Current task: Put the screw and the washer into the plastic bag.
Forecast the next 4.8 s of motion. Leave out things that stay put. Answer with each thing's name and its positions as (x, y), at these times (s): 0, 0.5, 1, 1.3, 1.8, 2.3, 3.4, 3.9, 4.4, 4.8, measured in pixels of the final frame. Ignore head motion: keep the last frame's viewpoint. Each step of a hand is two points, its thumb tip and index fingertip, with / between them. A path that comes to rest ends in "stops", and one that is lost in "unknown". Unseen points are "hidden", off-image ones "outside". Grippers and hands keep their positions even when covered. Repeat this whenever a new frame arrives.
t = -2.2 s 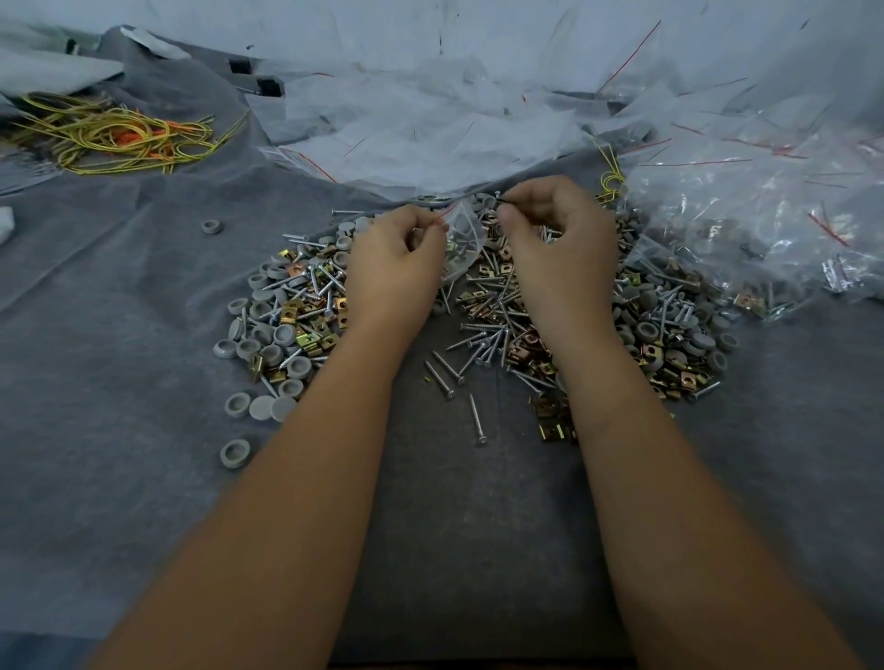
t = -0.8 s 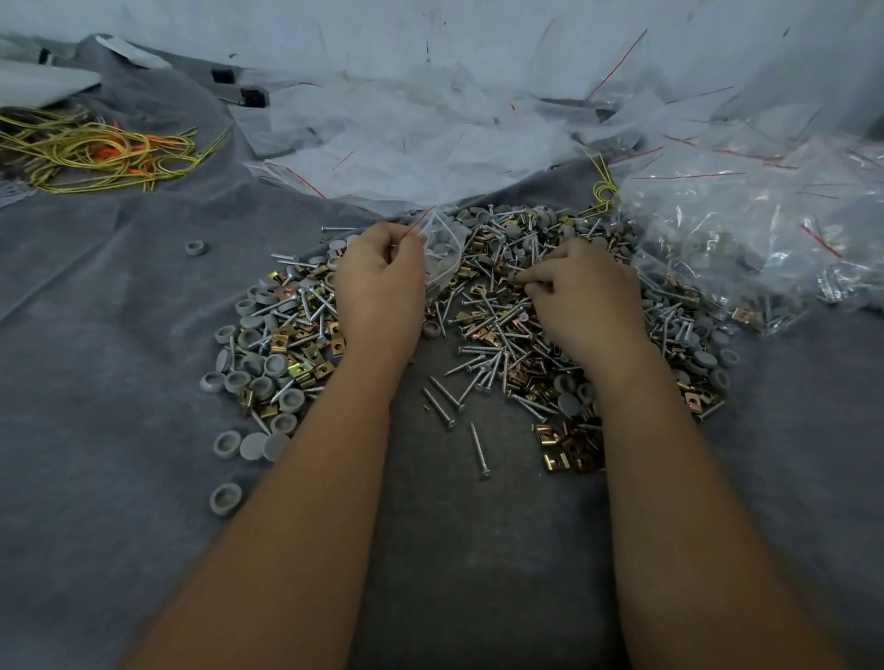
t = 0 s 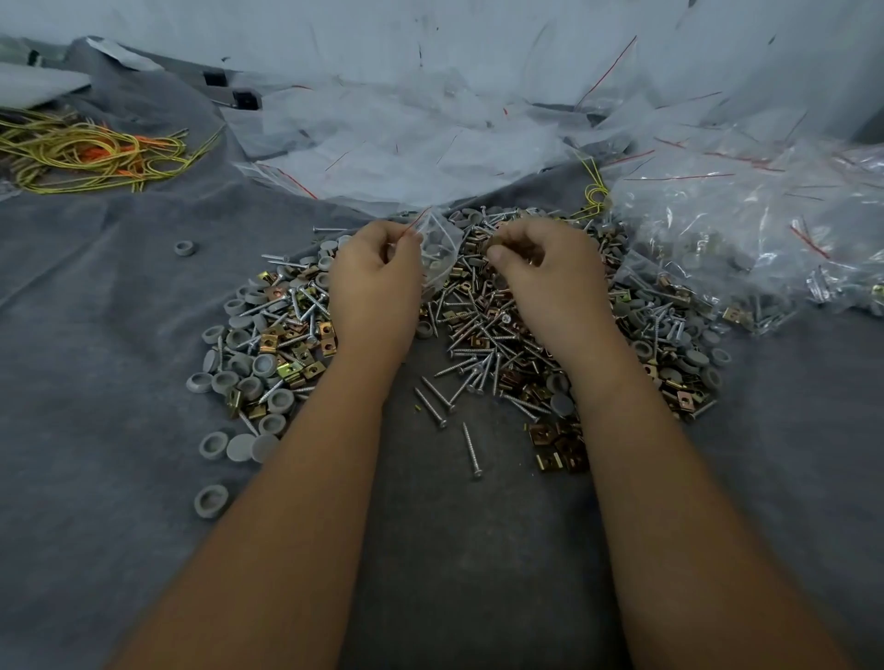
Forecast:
clear zip plastic bag of parts: (438, 251) (450, 258) (457, 266) (457, 279) (454, 285) (443, 256) (448, 265) (451, 262) (439, 269) (409, 240)
small brass clip nut: (492, 246) (472, 226) (480, 234) (465, 243) (464, 248) hidden hidden hidden hidden hidden
left hand: (407, 238)/(426, 243) (428, 236)/(437, 233) (460, 245)/(467, 241) (455, 243)/(468, 240) (450, 242)/(464, 257) (418, 234)/(434, 231) (419, 239)/(437, 240) (424, 236)/(439, 237) (419, 232)/(442, 238) (365, 211)/(396, 218)
right hand: (488, 248)/(481, 245) (476, 240)/(477, 211) (482, 244)/(490, 246) (464, 252)/(462, 238) (473, 252)/(473, 244) (569, 221)/(559, 210) (551, 269)/(539, 270) (535, 222)/(533, 203) (443, 256)/(435, 225) (513, 241)/(483, 222)

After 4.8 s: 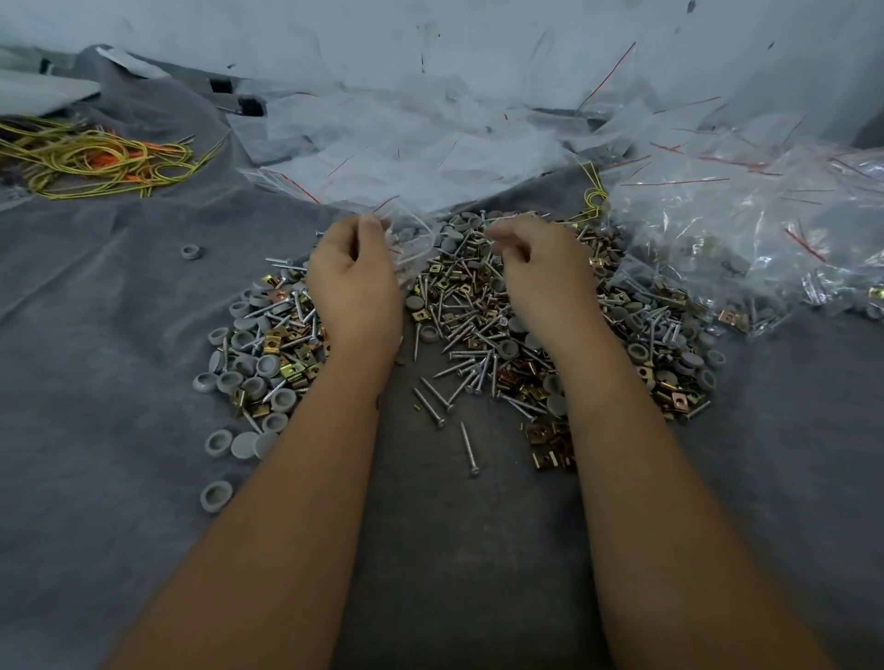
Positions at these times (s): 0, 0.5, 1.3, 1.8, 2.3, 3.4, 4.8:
clear zip plastic bag of parts: (409, 244) (407, 245) (404, 244) (418, 249) (436, 272) (435, 260) (456, 252)
small brass clip nut: hidden hidden (487, 267) (476, 243) (459, 255) (468, 262) hidden
left hand: (366, 217)/(397, 224) (361, 219)/(392, 225) (358, 219)/(391, 226) (379, 229)/(391, 210) (450, 255)/(461, 246) (441, 266)/(438, 269) (380, 230)/(379, 215)
right hand: (511, 245)/(482, 227) (440, 286)/(435, 265) (487, 264)/(487, 266) (476, 249)/(472, 238) (460, 262)/(446, 249) (465, 273)/(448, 255) (490, 222)/(480, 206)

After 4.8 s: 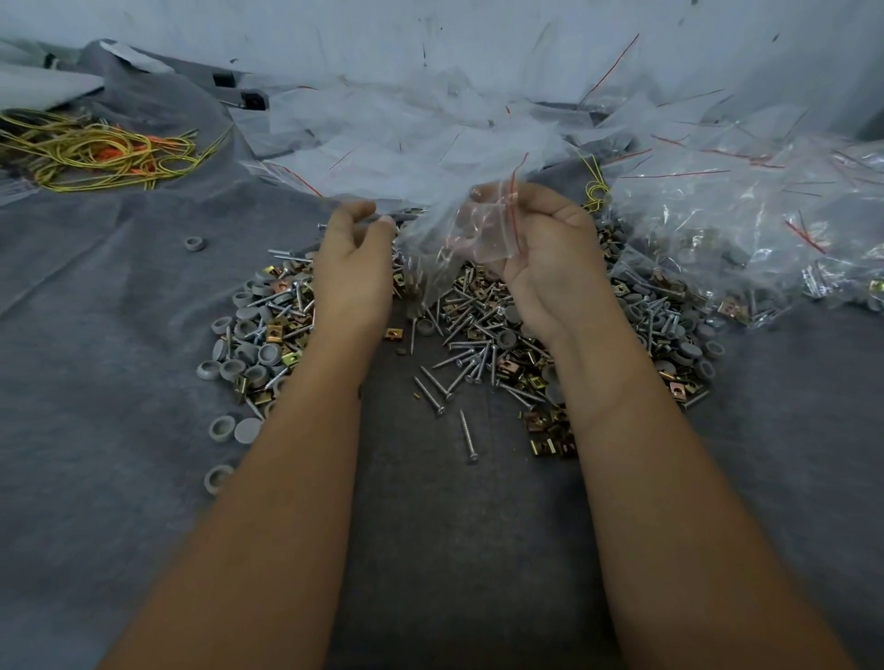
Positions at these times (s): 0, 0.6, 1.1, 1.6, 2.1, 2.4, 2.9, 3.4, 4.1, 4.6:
clear zip plastic bag of parts: (456, 242) (451, 230) (416, 244) (429, 245) (445, 241) (445, 253) stops
left hand: (381, 221)/(380, 206) (459, 223)/(446, 232) (389, 217)/(400, 228) (405, 215)/(419, 218) (425, 230)/(435, 260) (418, 229)/(443, 248) stops
right hand: (489, 213)/(479, 196) (437, 256)/(434, 263) (431, 298)/(432, 305) (441, 300)/(439, 301) (447, 265)/(443, 258) (568, 218)/(541, 203) (525, 259)/(540, 232) (520, 250)/(501, 239) (534, 246)/(519, 229) (451, 278)/(448, 274)

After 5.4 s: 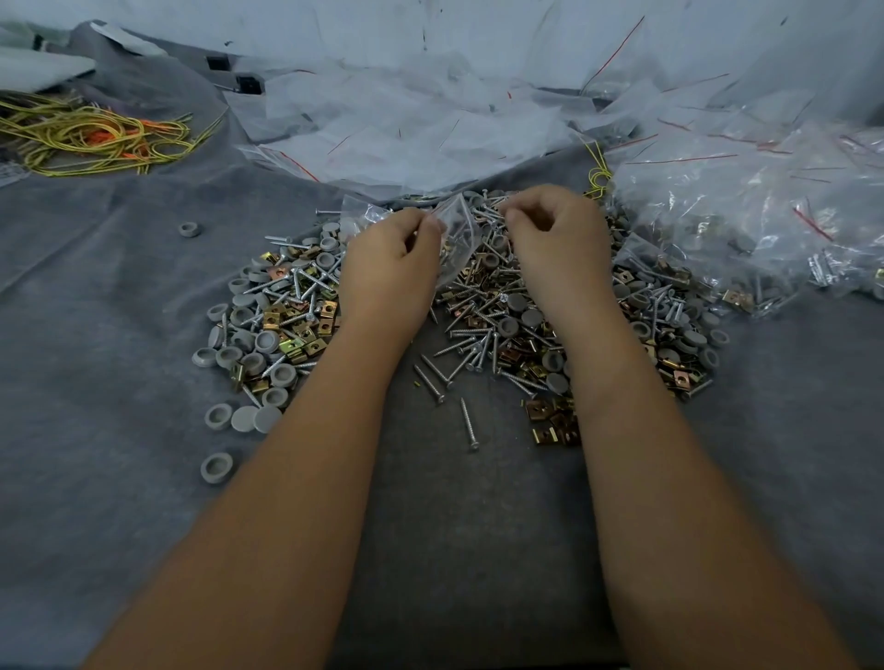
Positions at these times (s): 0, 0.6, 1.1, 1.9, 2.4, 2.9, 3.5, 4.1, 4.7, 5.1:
silver screw: hidden hidden hidden hidden (500, 295) (479, 212) hidden hidden hidden hidden
silver screw: hidden hidden hidden hidden hidden hidden hidden (485, 297) (459, 225) hidden
right hand: (511, 207)/(493, 202) (498, 245)/(482, 245) (487, 257)/(477, 258) (487, 219)/(458, 201) (508, 298)/(498, 296) (493, 219)/(476, 208) (498, 259)/(494, 280) (488, 301)/(479, 284) (471, 229)/(464, 218) (523, 226)/(510, 232)

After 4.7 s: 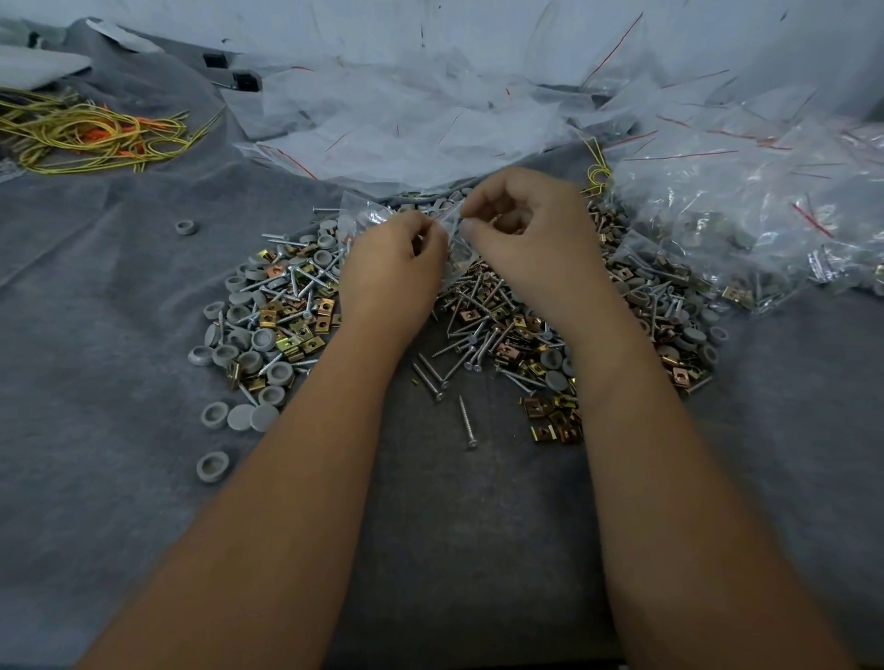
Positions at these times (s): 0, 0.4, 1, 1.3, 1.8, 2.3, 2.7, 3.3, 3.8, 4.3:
clear zip plastic bag of parts: (454, 242) (457, 242) (458, 242) (458, 242) (458, 243) (418, 220) (436, 229) (439, 232) stops
silver screw: hidden hidden (488, 292) (489, 291) (472, 218) hidden hidden hidden hidden hidden
left hand: (435, 221)/(441, 244) (433, 221)/(440, 243) (433, 220)/(441, 245) (435, 221)/(444, 245) (435, 221)/(442, 246) (385, 196)/(402, 216) (405, 209)/(421, 230) (410, 214)/(426, 232) (412, 217)/(427, 234) (415, 215)/(428, 243)
right hand: (469, 225)/(462, 214) (521, 222)/(509, 228) (505, 290)/(476, 269) (505, 284)/(470, 270) (475, 221)/(469, 209) (551, 234)/(515, 205) (473, 255)/(467, 232) (500, 262)/(474, 249) (532, 217)/(515, 194) (501, 252)/(491, 252)

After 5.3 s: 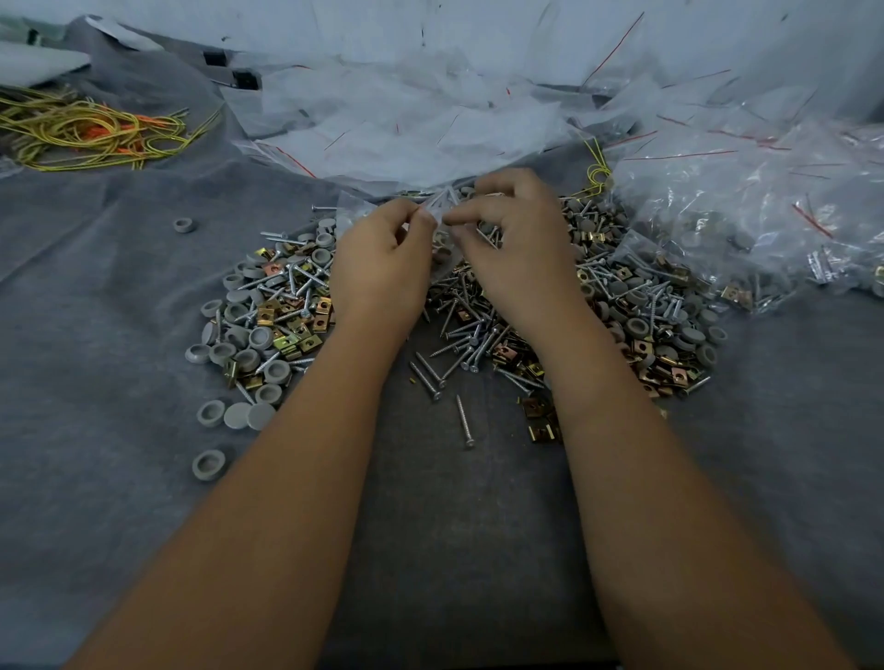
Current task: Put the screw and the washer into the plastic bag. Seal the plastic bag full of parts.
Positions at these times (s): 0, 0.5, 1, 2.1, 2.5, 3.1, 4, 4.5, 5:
clear zip plastic bag of parts: (441, 240) (450, 213) (455, 229) (459, 247) (451, 248) (456, 250) (459, 255) (464, 252) (439, 243)
left hand: (420, 206)/(437, 224) (395, 165)/(424, 164) (407, 171)/(455, 172) (410, 176)/(421, 201) (396, 172)/(406, 203) (418, 186)/(424, 200) (456, 210)/(457, 203) (446, 203)/(455, 207) (390, 176)/(423, 190)
right hand: (459, 228)/(444, 214) (493, 188)/(505, 191) (500, 171)/(494, 169) (505, 186)/(502, 199) (503, 188)/(495, 194) (480, 195)/(486, 189) (461, 212)/(464, 198) (483, 197)/(491, 189) (446, 232)/(446, 217)

